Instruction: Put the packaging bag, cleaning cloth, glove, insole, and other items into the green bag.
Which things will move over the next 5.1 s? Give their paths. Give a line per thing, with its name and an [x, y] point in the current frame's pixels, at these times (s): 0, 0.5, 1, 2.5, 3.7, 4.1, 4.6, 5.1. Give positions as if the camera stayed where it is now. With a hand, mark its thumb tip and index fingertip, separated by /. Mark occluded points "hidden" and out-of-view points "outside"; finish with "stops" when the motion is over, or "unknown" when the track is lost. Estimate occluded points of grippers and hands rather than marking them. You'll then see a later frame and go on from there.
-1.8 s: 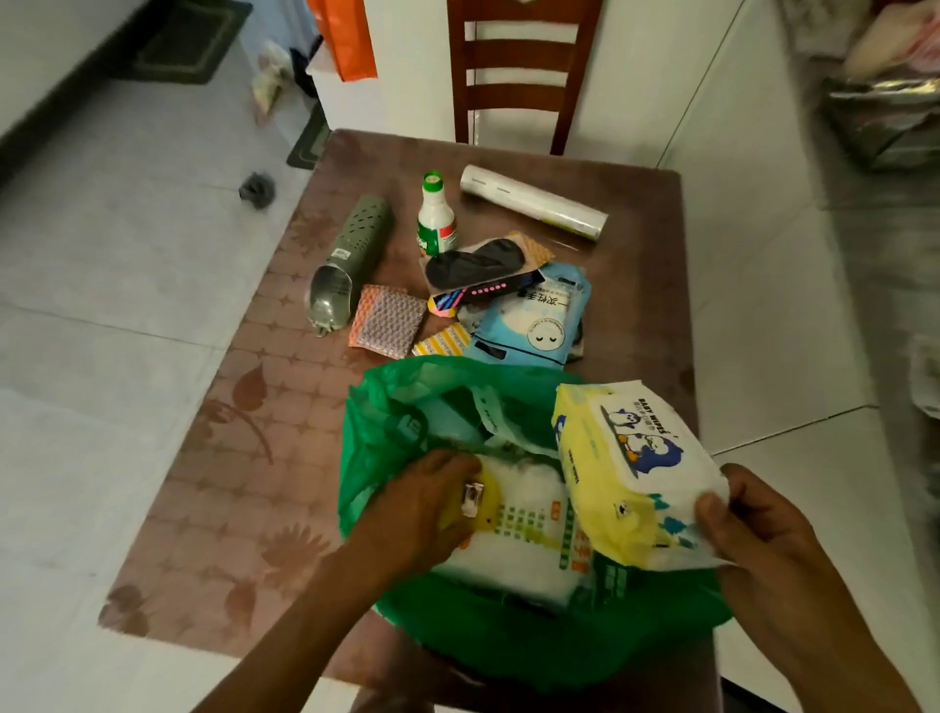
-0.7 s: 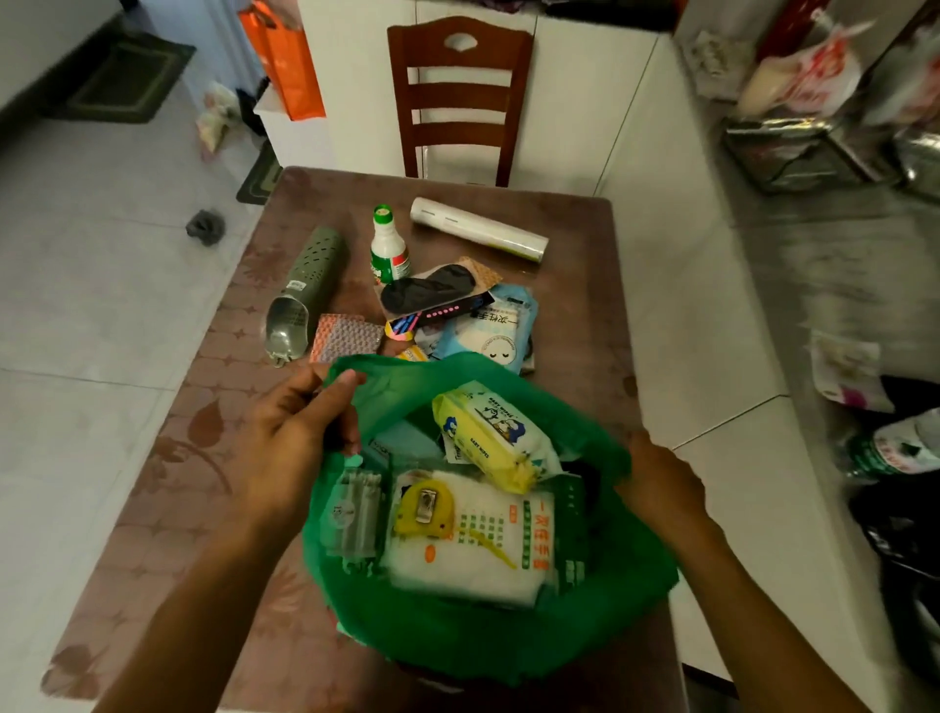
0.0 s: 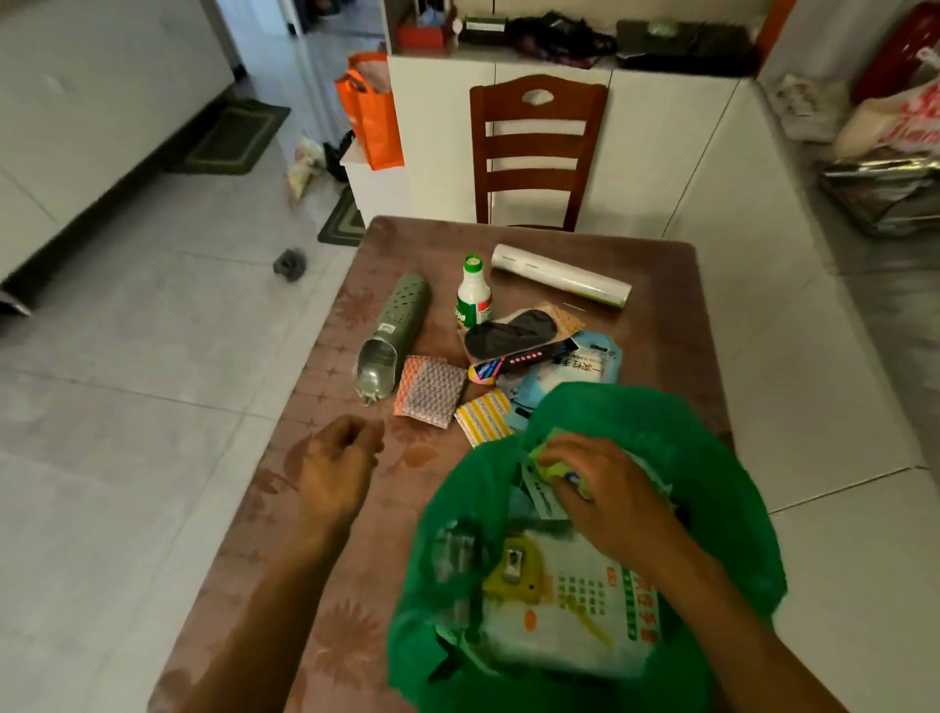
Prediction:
green shopping bag: [587, 559] [578, 531] [578, 531] [602, 600] [595, 629] [594, 584] [539, 531] [539, 521]
orange and grey scouring pad: [430, 391] [437, 385] [490, 416] [674, 626] [668, 614] hidden hidden hidden
yellow striped cleaning cloth: [486, 418] [486, 418] hidden [721, 671] [721, 653] stops
blue disposable glove pack: [570, 375] [570, 375] [570, 375] [570, 375] [565, 473] [598, 536] [582, 496] [582, 496]
black insole packet: hidden hidden hidden [626, 382] [626, 382] [626, 382] [585, 368] [539, 370]
left hand: [377, 415]/[387, 435] [448, 393]/[408, 374] [498, 420]/[485, 410] [543, 527]/[547, 471] [480, 449]/[512, 406] [493, 463]/[535, 466] [489, 425]/[505, 429] [473, 420]/[492, 420]
right hand: [552, 480]/[537, 460] [583, 539]/[571, 517] [583, 527]/[573, 505] [618, 509]/[626, 512] [649, 502]/[625, 472] [617, 497]/[608, 486] [571, 394]/[611, 397] [547, 396]/[568, 397]

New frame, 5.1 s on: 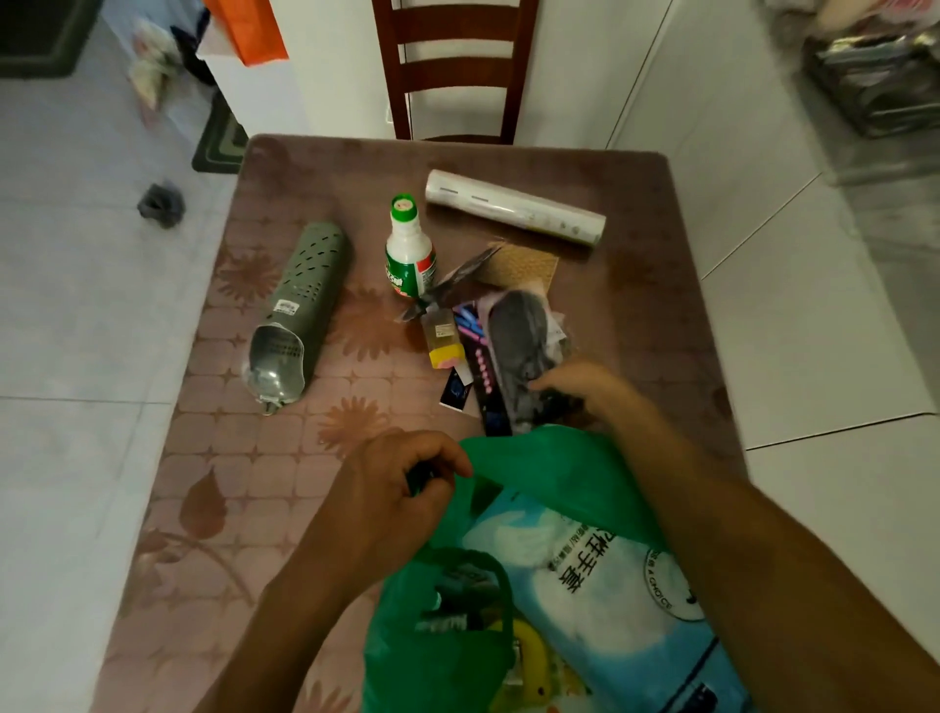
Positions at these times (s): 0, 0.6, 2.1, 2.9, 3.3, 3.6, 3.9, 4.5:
green shopping bag: [543, 581] [604, 618] [565, 607] [551, 566] [551, 566] [551, 566] [551, 566] [604, 596]
black insole packet: [511, 353] [666, 320] [578, 683] stops
black insole packet: [467, 391] [590, 377] outside hidden hidden hidden hidden hidden
black insole packet: [452, 282] [452, 282] [452, 282] [452, 282] [473, 281] [477, 301] [546, 297] [586, 588]
brown woven scouring pad: [573, 400] [573, 400] [585, 331] [612, 573] stops
small jar with yellow lid: [442, 340] [442, 340] [442, 340] [442, 340] [478, 340] [513, 340] [573, 341] hidden
left hand: [442, 481]/[473, 480] [456, 530]/[474, 490] [440, 575]/[468, 499] [416, 455]/[397, 405] [391, 486]/[366, 394] [386, 484]/[367, 388] [386, 485]/[364, 390] outside/[481, 578]
right hand: [523, 382]/[545, 375] [691, 384]/[722, 297] [591, 337]/[602, 326] [539, 394]/[534, 365] [407, 345]/[428, 284] [434, 350]/[438, 314] [542, 320]/[549, 283] outside/[665, 635]

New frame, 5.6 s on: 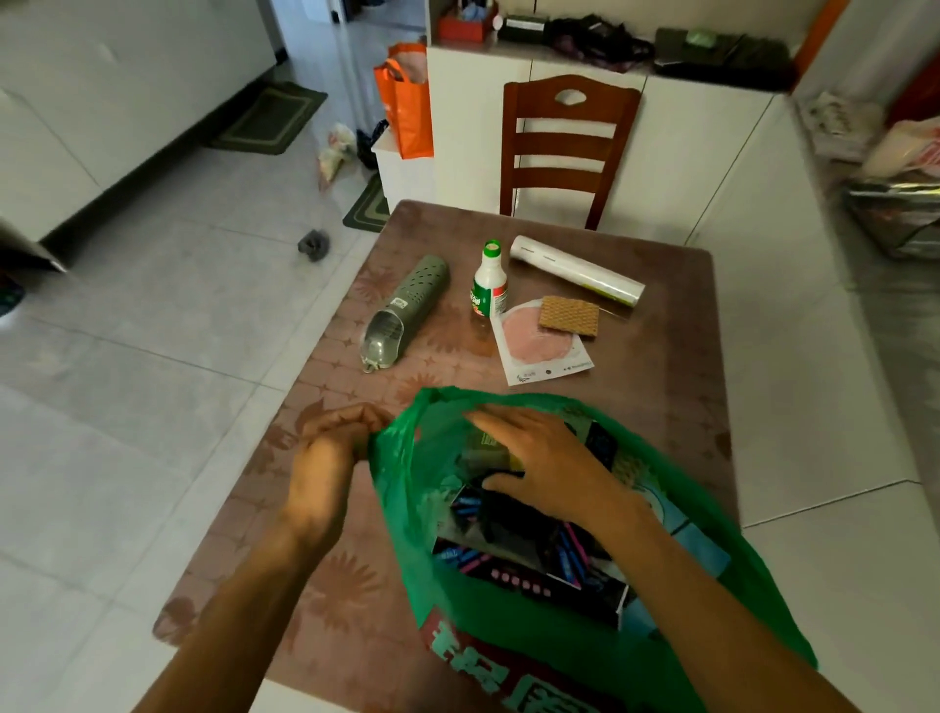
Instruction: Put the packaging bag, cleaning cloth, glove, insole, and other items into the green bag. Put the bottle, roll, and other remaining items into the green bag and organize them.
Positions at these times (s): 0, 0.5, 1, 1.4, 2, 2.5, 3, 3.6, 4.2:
green shopping bag: [566, 551] [558, 573] [558, 573] [558, 573] [558, 573] [558, 573] [561, 548] [548, 515] [540, 484]
black insole packet: [529, 515] [557, 514] stops
small jar with yellow lid: [485, 448] [499, 425] stops
tan woven scouring pad: [568, 316] [568, 316] [559, 313] [557, 346] [620, 332] [648, 492] [542, 539] [601, 511] [601, 511]
white packet with pink pad: [539, 341] [539, 341] [539, 341] [535, 321] [595, 296] [577, 419] [557, 471] [547, 445] [547, 445]
right hand: [493, 467]/[479, 412] [575, 347]/[572, 333] [551, 311]/[560, 297] [537, 336]/[568, 320] [603, 308]/[625, 297] [641, 501]/[636, 462] [572, 570]/[545, 486] [772, 570]/[740, 531] [777, 424]/[797, 433]

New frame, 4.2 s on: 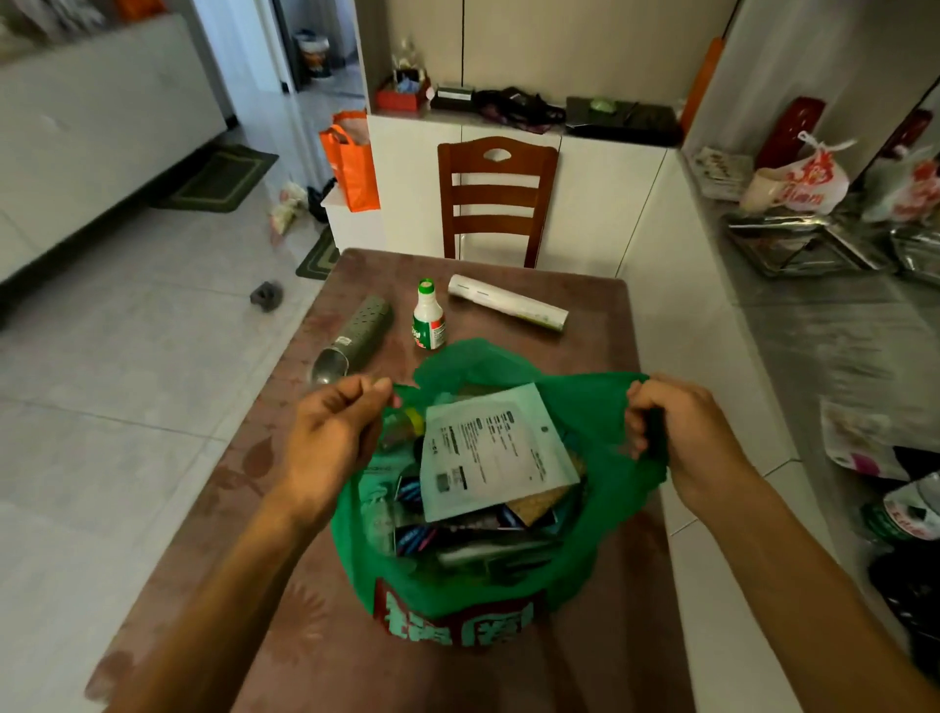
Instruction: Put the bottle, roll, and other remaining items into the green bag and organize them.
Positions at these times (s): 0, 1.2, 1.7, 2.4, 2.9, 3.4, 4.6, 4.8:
green shopping bag: [485, 500] [483, 550] [484, 518] [490, 514] [480, 497] [480, 497] [500, 536] [487, 535]
grey-green perforated holder: [351, 341] [341, 332] [394, 387] [515, 512] [464, 520] stops
white bottle with green cap: [427, 316] [427, 316] [427, 316] [427, 316] [427, 316] [428, 315] [550, 469] [557, 453]
left hand: [379, 376]/[395, 410] [339, 351]/[316, 332] unknown
right hand: [631, 403]/[643, 408] [556, 378]/[548, 351] [629, 353]/[624, 323] [615, 380]/[620, 372] [416, 342]/[423, 329] [414, 295]/[423, 259] [499, 502]/[482, 468] [502, 468]/[482, 447]

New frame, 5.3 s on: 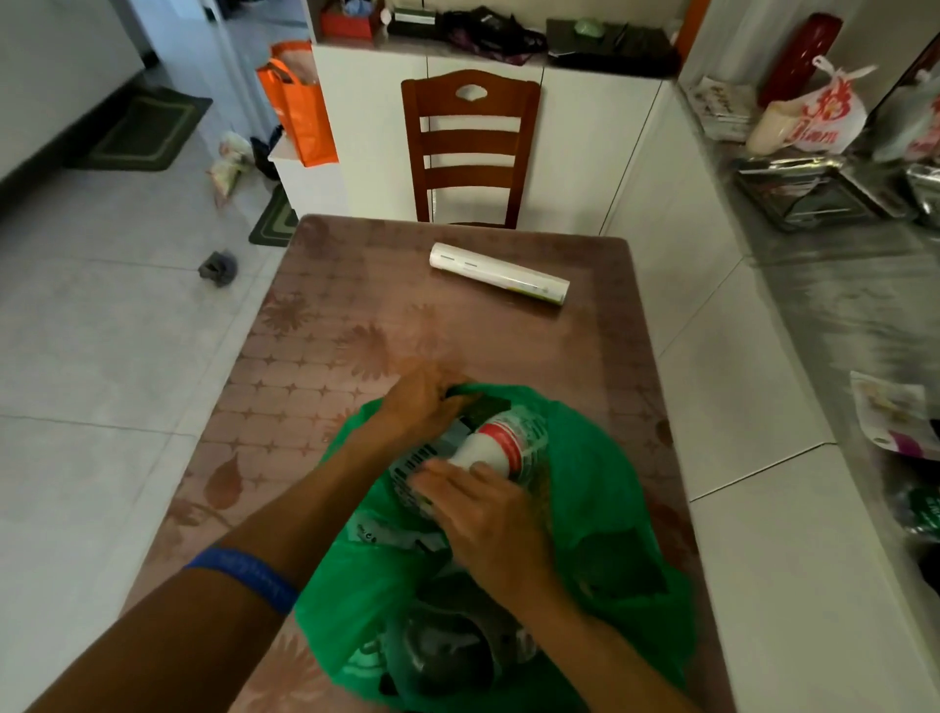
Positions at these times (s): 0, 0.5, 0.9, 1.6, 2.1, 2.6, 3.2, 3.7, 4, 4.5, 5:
green shopping bag: [499, 551] [517, 547] [514, 542] [532, 523] [532, 523] [532, 523] [531, 523] [501, 524] [499, 521] [475, 357] [472, 360]
white bottle with green cap: [492, 448] [548, 433] [537, 442] [537, 442] [537, 442] [537, 442] [537, 442] [537, 442] [537, 442] [537, 442] hidden
white wrapped roll: [499, 273] [499, 273] [499, 273] [479, 261] [484, 287] [456, 227] [502, 519] [624, 697] stops
left hand: [474, 394]/[482, 402] [506, 383]/[504, 399] [522, 384]/[510, 406] [403, 418]/[392, 355] [401, 418]/[388, 355] [384, 349]/[364, 322] [386, 572]/[392, 582] [324, 477]/[340, 473] [401, 455]/[386, 490] [325, 69]/[308, 71] [341, 229]/[350, 233]
right hand: [435, 498]/[416, 476] [507, 481]/[488, 449] [531, 389]/[524, 386] [508, 294]/[515, 263] [492, 321]/[506, 292] [475, 323]/[498, 275] [574, 524]/[545, 462] [726, 475]/[779, 410] [706, 417]/[703, 434] [697, 114]/[693, 108] [631, 233]/[637, 216]

